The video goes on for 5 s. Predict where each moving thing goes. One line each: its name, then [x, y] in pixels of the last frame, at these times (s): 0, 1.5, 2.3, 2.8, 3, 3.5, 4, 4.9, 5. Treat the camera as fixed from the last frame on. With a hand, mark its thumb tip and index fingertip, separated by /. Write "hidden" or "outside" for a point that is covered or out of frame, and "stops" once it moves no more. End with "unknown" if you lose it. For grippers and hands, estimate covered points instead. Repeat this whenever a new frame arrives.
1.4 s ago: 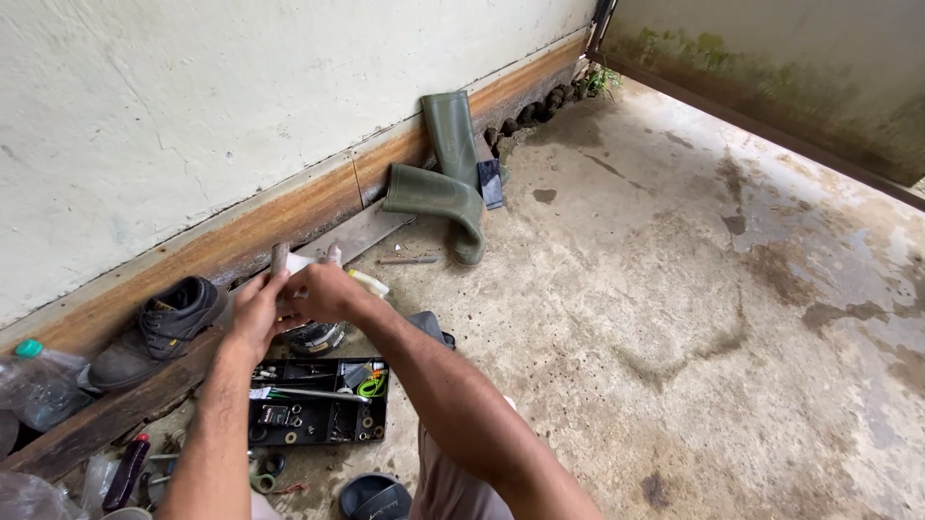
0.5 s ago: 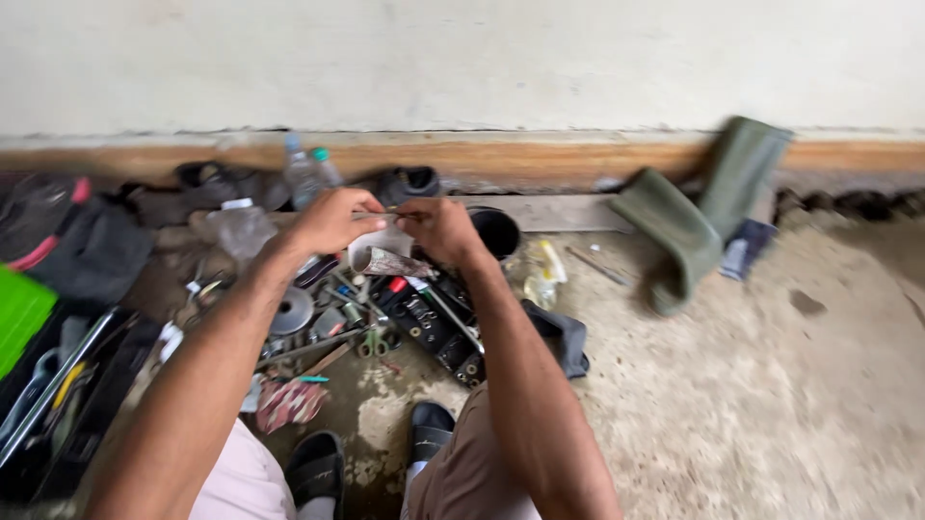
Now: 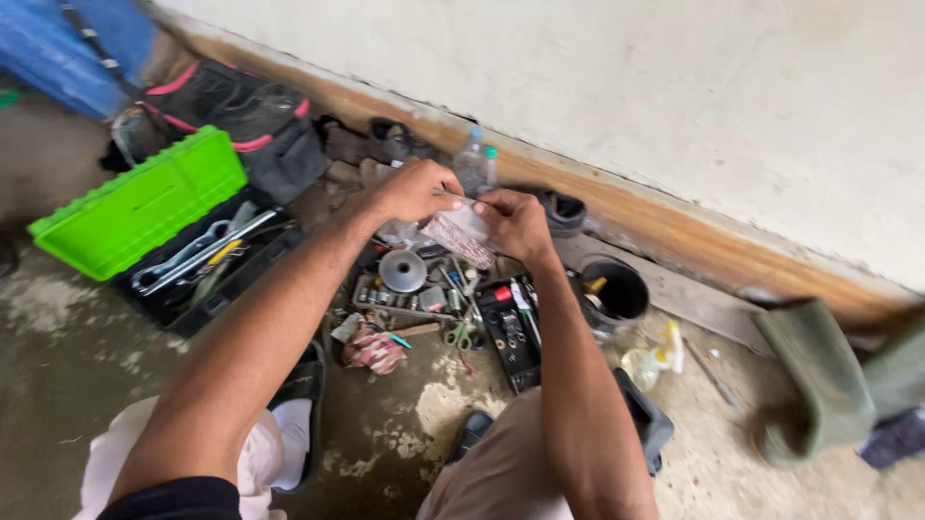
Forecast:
curled sheet of sandpaper with a printed back: [458, 228] [328, 206] [343, 203] [348, 205] [343, 203] [338, 212] [330, 219] stops
left hand: [460, 203]/[463, 194] [319, 188]/[320, 177] [330, 188]/[328, 186] [335, 194]/[335, 185] [336, 197]/[333, 184] [328, 203]/[330, 210] [329, 216]/[324, 207] [336, 217]/[333, 206] [334, 220]/[331, 209]
right hand: [475, 205]/[475, 197] [326, 186]/[320, 176] [340, 184]/[340, 177] [341, 185]/[344, 178] [337, 182]/[346, 182] [336, 196]/[333, 184] [318, 197]/[332, 197] [325, 200]/[334, 200] [328, 202]/[335, 201]

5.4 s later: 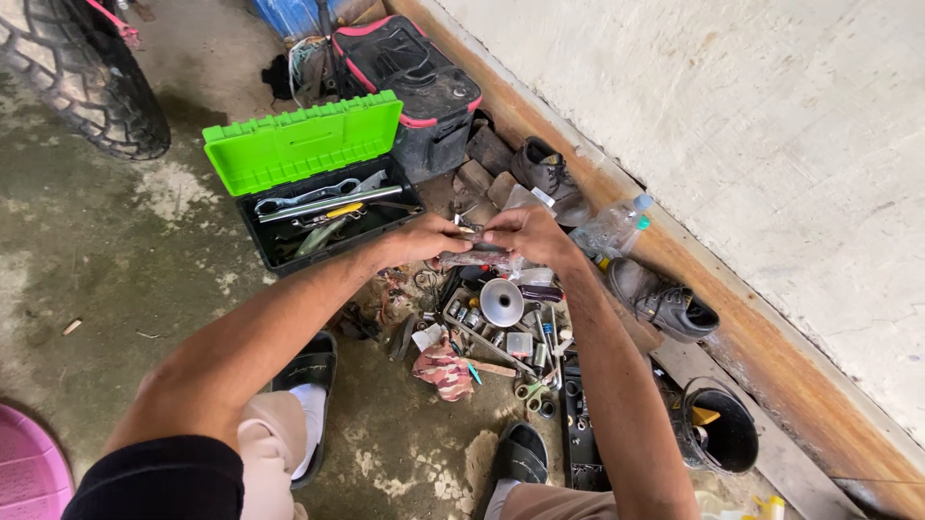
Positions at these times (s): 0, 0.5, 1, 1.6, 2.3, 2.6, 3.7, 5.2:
curled sheet of sandpaper with a printed back: [473, 250] [478, 250] [473, 251] [476, 251] [472, 249] [475, 250] [461, 232] [464, 221]
left hand: [471, 246]/[467, 249] [475, 248]/[469, 242] [476, 257]/[469, 241] [472, 242]/[471, 236] [463, 257]/[468, 243] [468, 256]/[466, 252] [458, 238]/[453, 251] [456, 224]/[452, 232]
right hand: [483, 239]/[483, 229] [485, 242]/[488, 228] [486, 247]/[488, 229] [489, 250]/[488, 236] [487, 244]/[486, 229] [490, 252]/[486, 233] [469, 234]/[465, 219] [473, 205]/[472, 219]

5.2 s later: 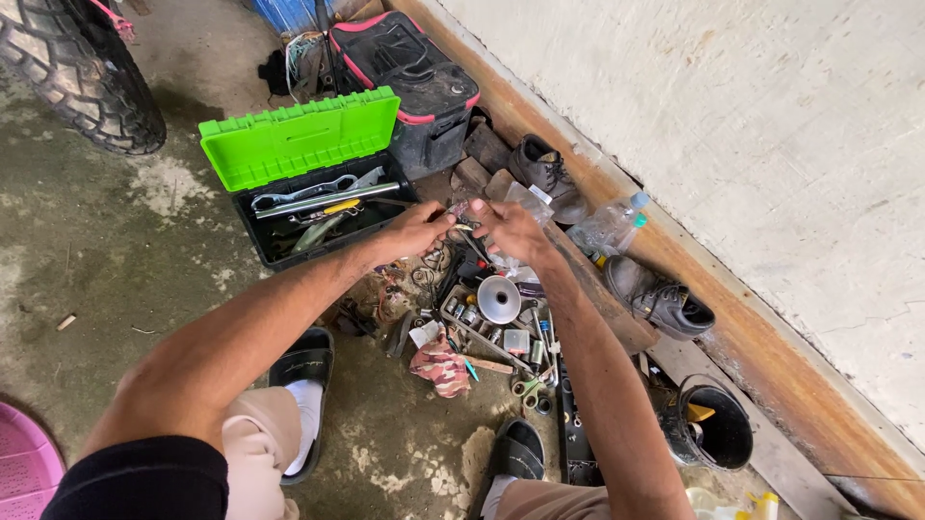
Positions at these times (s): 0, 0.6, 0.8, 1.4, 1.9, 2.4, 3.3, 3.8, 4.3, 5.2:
curled sheet of sandpaper with a printed back: [462, 215] [457, 222] [454, 230] [490, 257] [550, 286] [630, 328] hidden hidden hidden hidden
left hand: [455, 218]/[450, 227] [457, 227]/[452, 238] [449, 222]/[455, 237] [486, 263]/[487, 247] [537, 293]/[539, 280] [623, 330]/[625, 322] [679, 418]/[680, 415] [685, 430]/[686, 425] [695, 413]/[692, 403] [572, 306]/[565, 314]
right hand: [472, 199]/[471, 213] [469, 216]/[460, 211] [475, 220]/[466, 213] [498, 268]/[495, 257] [563, 291]/[560, 285] [640, 332]/[641, 325] [702, 460]/[698, 453] [715, 452]/[707, 447] [697, 417]/[704, 412] [634, 352]/[628, 347]

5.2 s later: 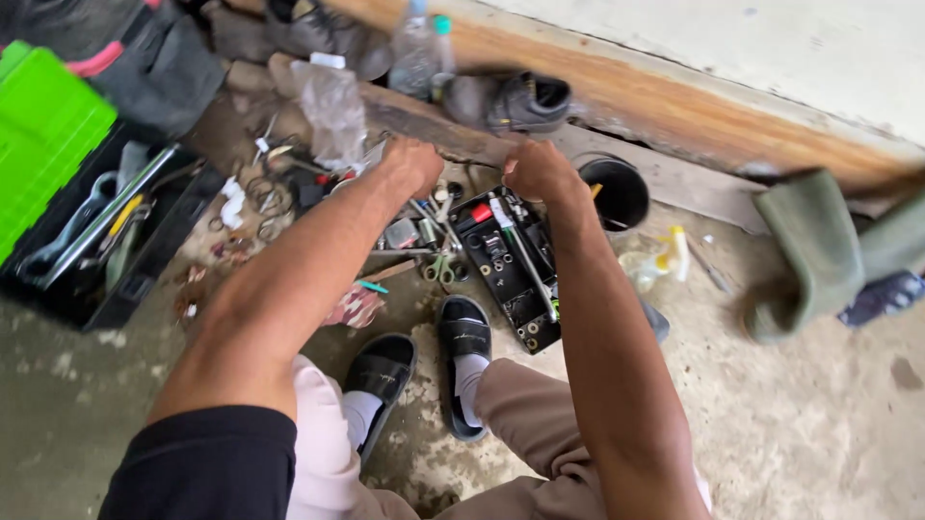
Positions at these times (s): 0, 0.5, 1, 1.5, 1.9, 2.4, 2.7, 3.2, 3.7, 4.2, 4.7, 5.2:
small metal part with a beige cylinder and blue band: [451, 191] [451, 191] [451, 191] [451, 191] [454, 198] [439, 183] [378, 194] [350, 209] [326, 228] [313, 239] [268, 209] [189, 122]
left hand: [426, 163]/[425, 175] [320, 219]/[320, 226] [320, 225]/[316, 234] [337, 236]/[342, 243] [306, 267]/[308, 272] [312, 259]/[313, 266] [343, 246]/[339, 209] [354, 233]/[338, 198] [337, 251]/[307, 234] [319, 265]/[289, 239] [274, 221]/[255, 223] [173, 93]/[216, 162]
right hand: [505, 172]/[500, 170] [467, 151]/[464, 148] [465, 172]/[461, 172] [461, 207]/[450, 193] [449, 208]/[450, 194] [435, 197]/[433, 185] [384, 205]/[384, 186] [350, 222]/[343, 207] [333, 243]/[325, 234] [321, 251]/[313, 234] [284, 220]/[278, 207] [169, 79]/[234, 134]

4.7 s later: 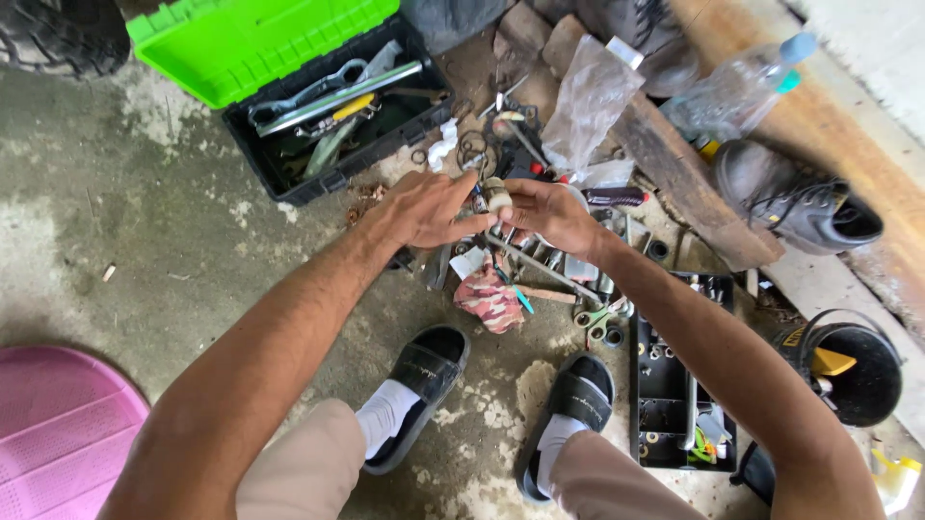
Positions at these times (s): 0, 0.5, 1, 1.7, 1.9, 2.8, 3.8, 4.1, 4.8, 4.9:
small metal part with a beige cylinder and blue band: [493, 195] [515, 110] [532, 55] [560, 67] [562, 68] [568, 82] [545, 83] stops
left hand: [496, 215]/[467, 196] [530, 69]/[508, 150] [540, 26]/[515, 94] [559, 27]/[542, 73] [553, 65]/[546, 93] [565, 24]/[537, 99] [549, 26]/[519, 94] [532, 33]/[518, 103] [554, 58]/[536, 87] [549, 22]/[531, 79]
right hand: [499, 213]/[493, 189] [538, 53]/[542, 129] [549, 49]/[557, 57] [554, 89]/[568, 24] [562, 88]/[564, 26] [548, 95]/[562, 58] [527, 93]/[533, 41] [524, 96]/[528, 44] [543, 95]/[552, 48] [544, 101]/[547, 56]

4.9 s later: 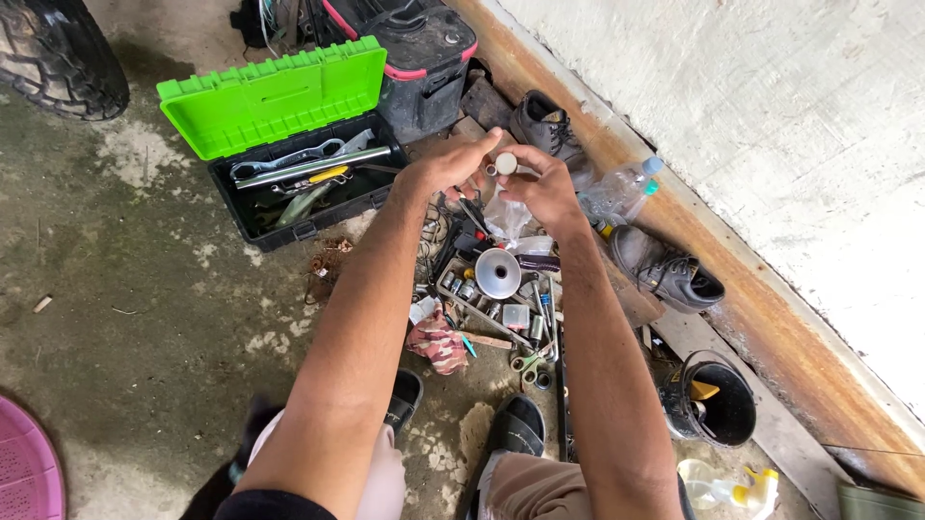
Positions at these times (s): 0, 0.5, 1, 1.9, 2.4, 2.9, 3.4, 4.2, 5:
small metal part with a beige cylinder and blue band: [503, 165] [504, 160] [508, 176] outside outside outside [802, 468] [683, 340] [692, 362]
left hand: [503, 129]/[487, 164] [513, 134]/[485, 162] [513, 161]/[491, 189] outside/[807, 495] outside outside [798, 473]/[759, 464] [682, 341]/[660, 345] [688, 368]/[669, 357]
right hand: [496, 178]/[499, 150] [494, 173]/[499, 149] [501, 191]/[505, 167] [810, 511]/[835, 499] outside outside [799, 477]/[786, 463] [697, 351]/[681, 330] [693, 375]/[691, 350]

